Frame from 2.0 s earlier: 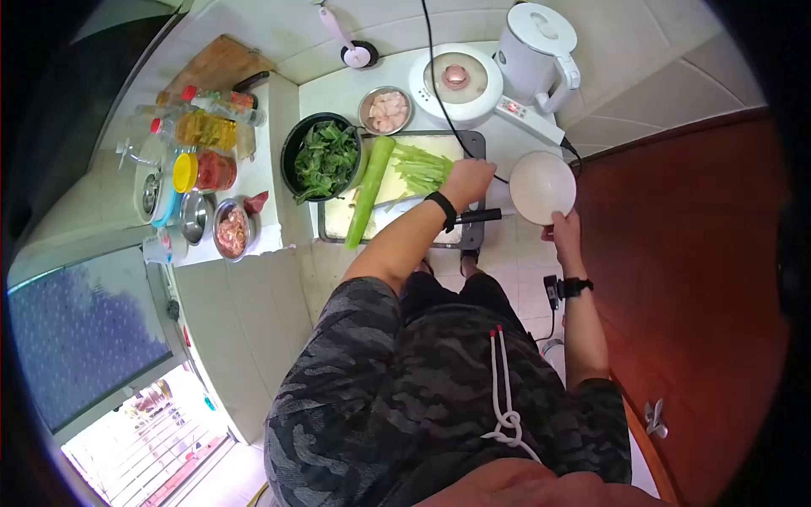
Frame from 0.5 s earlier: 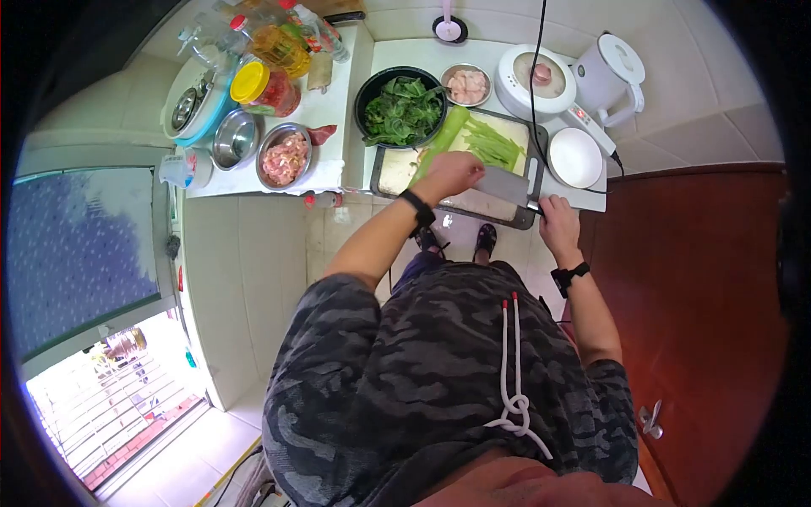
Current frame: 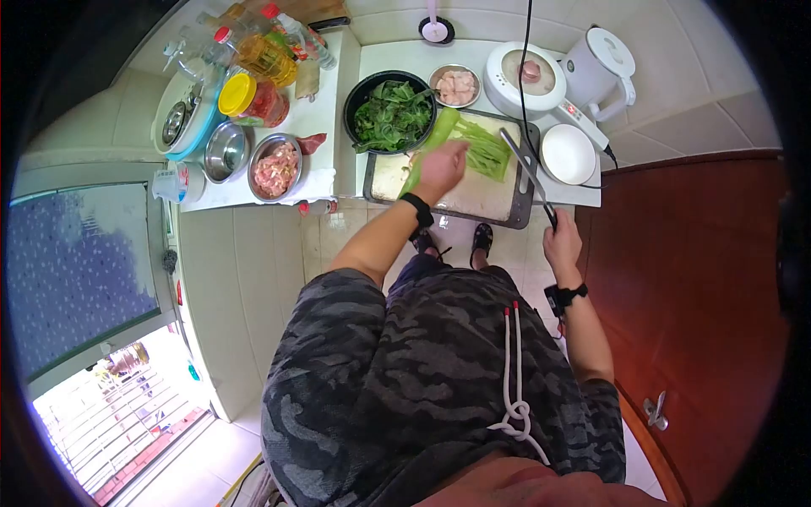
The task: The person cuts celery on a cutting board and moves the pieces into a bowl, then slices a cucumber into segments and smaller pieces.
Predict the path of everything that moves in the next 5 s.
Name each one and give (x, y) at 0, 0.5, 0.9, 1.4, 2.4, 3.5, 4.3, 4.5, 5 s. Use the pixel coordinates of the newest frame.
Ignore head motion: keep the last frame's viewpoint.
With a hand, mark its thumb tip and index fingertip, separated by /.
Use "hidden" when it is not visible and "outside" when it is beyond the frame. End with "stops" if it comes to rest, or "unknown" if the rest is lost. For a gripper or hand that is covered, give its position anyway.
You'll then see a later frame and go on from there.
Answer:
cleaver with black handle: (526, 169) (511, 180) (518, 172) (514, 160) (504, 171) (592, 208) (598, 170) (593, 172) (603, 177)
bunch of thin green vegetable strips: (485, 148) (485, 148) (485, 149) (480, 141) (478, 139) (564, 138) (581, 148) (569, 143) (574, 147)
left hand: (464, 154)/(465, 146) (474, 193)/(475, 185) (500, 157)/(488, 131) (499, 154)/(478, 128) (503, 158)/(498, 148) (588, 155)/(582, 147) (592, 150)/(589, 136) (574, 157)/(580, 142) (575, 162)/(580, 152)
right hand: (552, 229)/(555, 217) (522, 225)/(527, 211) (527, 222)/(531, 210) (528, 200)/(527, 212) (517, 203)/(516, 220) (610, 201)/(604, 219) (597, 208)/(595, 222) (590, 213)/(590, 224) (597, 219)/(595, 232)

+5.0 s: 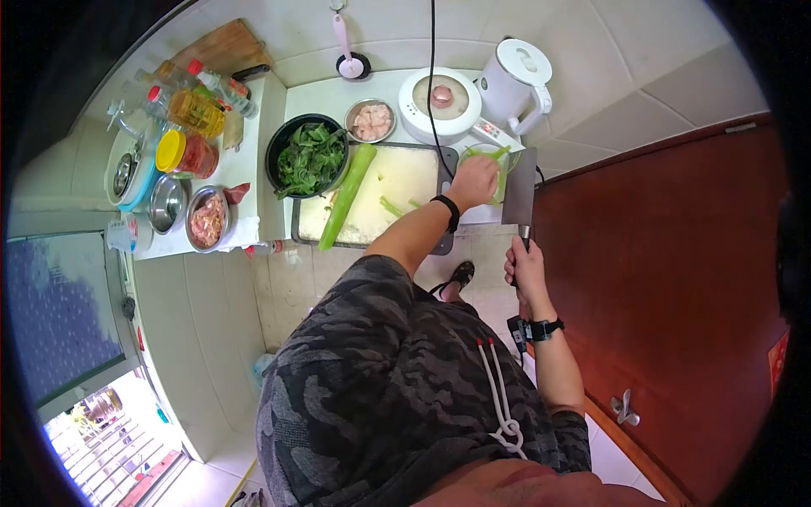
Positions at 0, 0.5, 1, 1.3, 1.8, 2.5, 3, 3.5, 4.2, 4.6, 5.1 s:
cleaver with black handle: (520, 191) (527, 197) (528, 193) (512, 167) (500, 179) (526, 176) (521, 198) (484, 207) (497, 216) (524, 212) (535, 188)
left hand: (492, 180)/(497, 170) (497, 169)/(502, 162) (466, 126)/(494, 128) (469, 130)/(486, 133) (462, 139)/(480, 146) (494, 209)/(494, 201) (421, 164)/(418, 159) (389, 214)/(392, 211) (415, 209)/(415, 207) (426, 185)/(417, 183) (372, 211)/(368, 206)
right hand: (515, 236)/(515, 249) (522, 243)/(521, 256) (514, 250)/(517, 260) (501, 225)/(515, 233) (490, 198)/(501, 208) (515, 230)/(521, 239) (512, 255)/(515, 262) (487, 267)/(494, 273) (495, 274)/(501, 281) (517, 268)/(521, 272) (539, 247)/(542, 248)

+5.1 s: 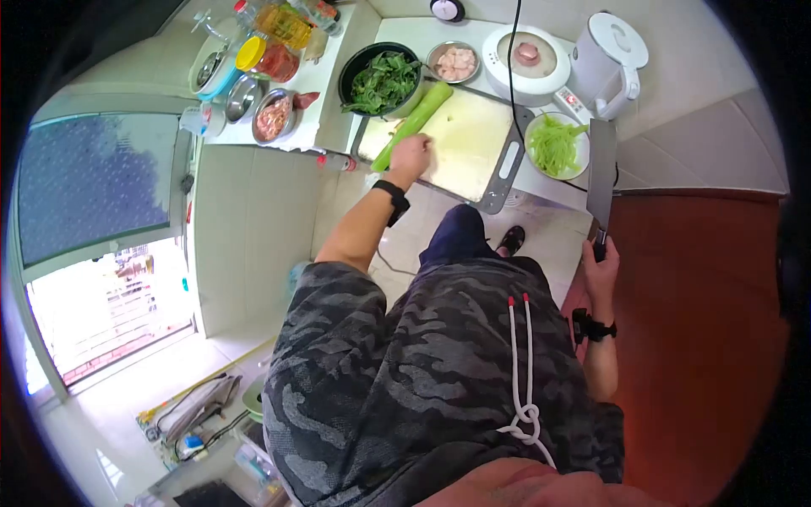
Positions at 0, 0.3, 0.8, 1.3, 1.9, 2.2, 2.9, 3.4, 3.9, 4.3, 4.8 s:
cleaver with black handle: (602, 177) (573, 162) (565, 153) (587, 168) (601, 170) (582, 164) (481, 125) (460, 141) (460, 144) (445, 128) (509, 117)
long thick green stalk: (412, 124) (412, 124) (412, 124) (412, 124) (412, 124) (407, 127) (431, 155) (436, 158) (435, 159) (434, 158) (462, 162)
left hand: (430, 147)/(429, 142) (445, 158)/(441, 156) (453, 120)/(451, 119) (498, 127)/(494, 123) (547, 156)/(551, 152) (422, 136)/(418, 123) (413, 178)/(407, 159) (445, 161)/(441, 144) (443, 160)/(439, 146) (430, 168)/(433, 146) (473, 171)/(479, 148)
right hand: (586, 243)/(590, 245) (576, 231)/(581, 234) (567, 221)/(573, 225) (586, 238)/(591, 241) (597, 237)/(600, 240) (589, 220)/(592, 221) (506, 165)/(508, 148) (484, 175)/(484, 159) (480, 177)/(489, 172) (468, 159)/(475, 152) (521, 165)/(527, 157)

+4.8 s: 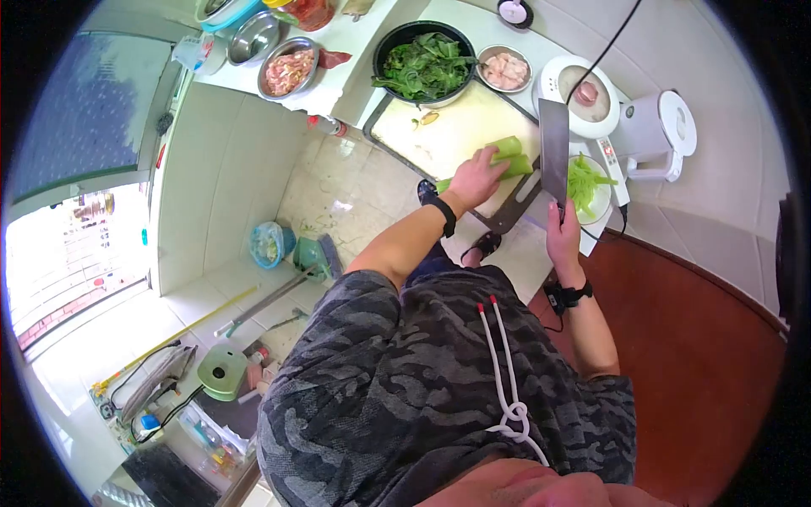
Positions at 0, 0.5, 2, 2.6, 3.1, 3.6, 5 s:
cleaver with black handle: (554, 153) (523, 153) (499, 166) (480, 149) (540, 161) (503, 171) (558, 180)
long thick green stalk: (484, 175) (472, 153) (470, 155) (455, 170) (490, 169) (485, 166) (438, 132)
left hand: (495, 189)/(508, 169) (485, 160)/(491, 137) (463, 166)/(466, 148) (450, 178)/(457, 162) (487, 179)/(489, 163) (481, 176)/(479, 162) (493, 175)/(494, 156)
right hand: (552, 205)/(557, 197) (531, 203)/(534, 194) (515, 211)/(522, 208) (502, 191)/(508, 185) (546, 213)/(550, 203) (518, 219)/(522, 214) (551, 229)/(554, 222)

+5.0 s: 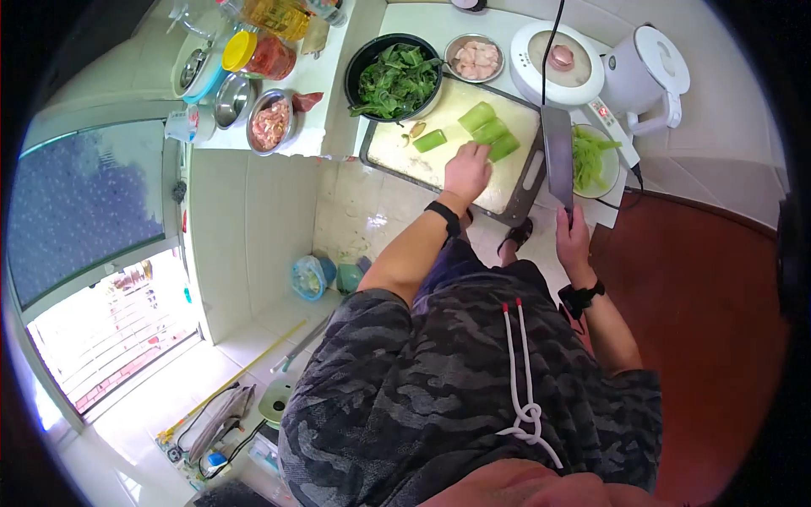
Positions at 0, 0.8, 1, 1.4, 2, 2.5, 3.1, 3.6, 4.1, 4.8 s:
cleaver with black handle: (558, 158) (489, 192) (486, 196) (486, 199) (485, 184) (489, 193) (488, 192) (483, 183) (483, 193) (483, 191)
short green stalk segment: (502, 147) (470, 183) stops
left hand: (493, 170)/(489, 150) (474, 194)/(461, 186) (472, 197)/(459, 188) (469, 200)/(457, 196) (471, 193)/(460, 180) (467, 192)/(458, 180) (468, 193)/(458, 181) (469, 190)/(460, 180) (459, 189)/(454, 190) (459, 188)/(453, 190)
right hand: (561, 212)/(564, 203) (524, 237)/(526, 223) (528, 239)/(529, 226) (527, 239)/(528, 227) (520, 225)/(525, 213) (526, 237)/(530, 228) (526, 235)/(529, 229) (518, 224)/(521, 219) (519, 240)/(522, 227) (521, 231)/(524, 223)

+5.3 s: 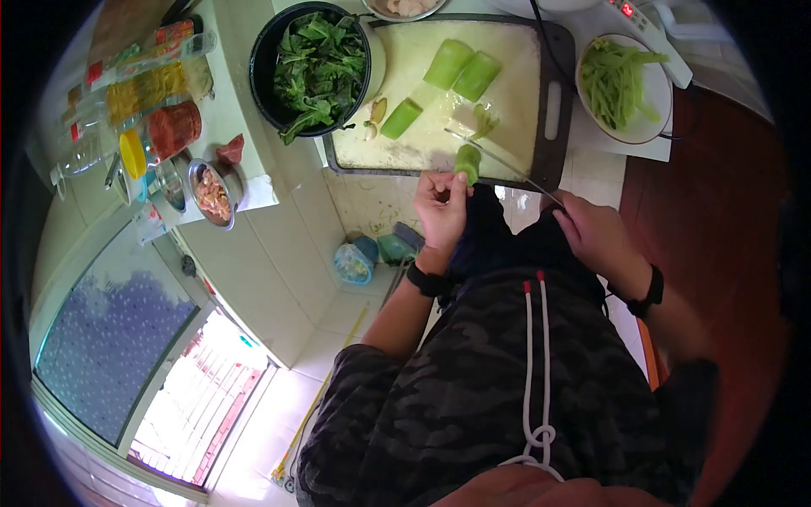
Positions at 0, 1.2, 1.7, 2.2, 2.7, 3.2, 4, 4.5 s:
cleaver with black handle: (499, 161) (500, 184) (497, 165) (507, 156) (509, 167) (517, 159) (553, 187) (588, 200)
short green stalk segment: (468, 164) (468, 163) (467, 171) (466, 161) (468, 168) (423, 141) hidden hidden
left hand: (461, 175)/(453, 180) (461, 175)/(453, 180) (463, 177)/(454, 178) (467, 182)/(454, 160) (470, 181)/(457, 167) (427, 156)/(406, 136) (495, 140)/(485, 131) (482, 130)/(475, 121)
right hand: (559, 217)/(560, 202) (563, 229)/(564, 214) (558, 208)/(558, 190) (569, 213)/(567, 194) (568, 212)/(566, 196) (580, 212)/(576, 184) (628, 219)/(612, 195) (642, 242)/(635, 219)

